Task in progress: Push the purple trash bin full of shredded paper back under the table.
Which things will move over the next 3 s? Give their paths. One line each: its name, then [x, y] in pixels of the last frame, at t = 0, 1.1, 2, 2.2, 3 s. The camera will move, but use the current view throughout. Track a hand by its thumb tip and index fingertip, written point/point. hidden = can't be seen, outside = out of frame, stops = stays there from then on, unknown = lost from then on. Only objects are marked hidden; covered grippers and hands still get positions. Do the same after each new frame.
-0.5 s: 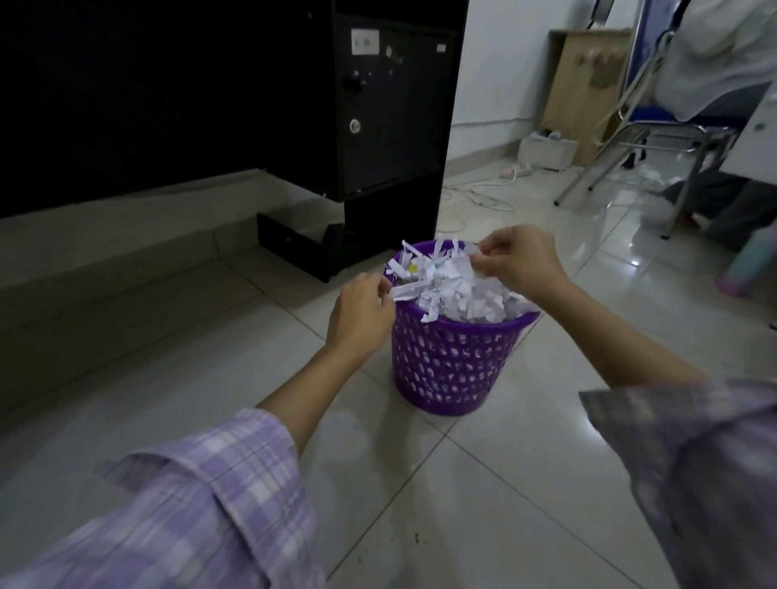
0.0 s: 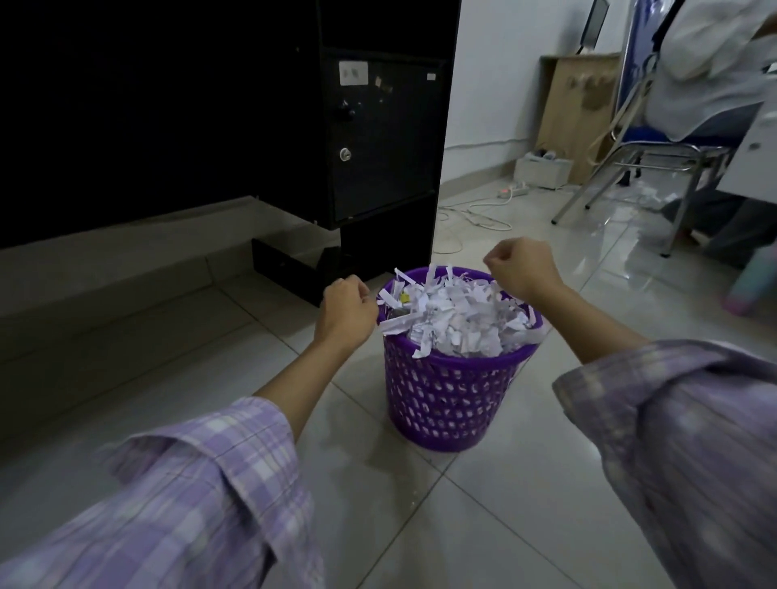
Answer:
purple trash bin of shredded paper: [454, 362] [360, 376] [22, 471] outside outside
left hand: [361, 295]/[364, 295] [271, 351]/[272, 354] outside outside outside
right hand: [497, 261]/[489, 265] [440, 337]/[439, 336] [147, 379]/[125, 377] [115, 377]/[93, 376] [56, 348]/[48, 353]

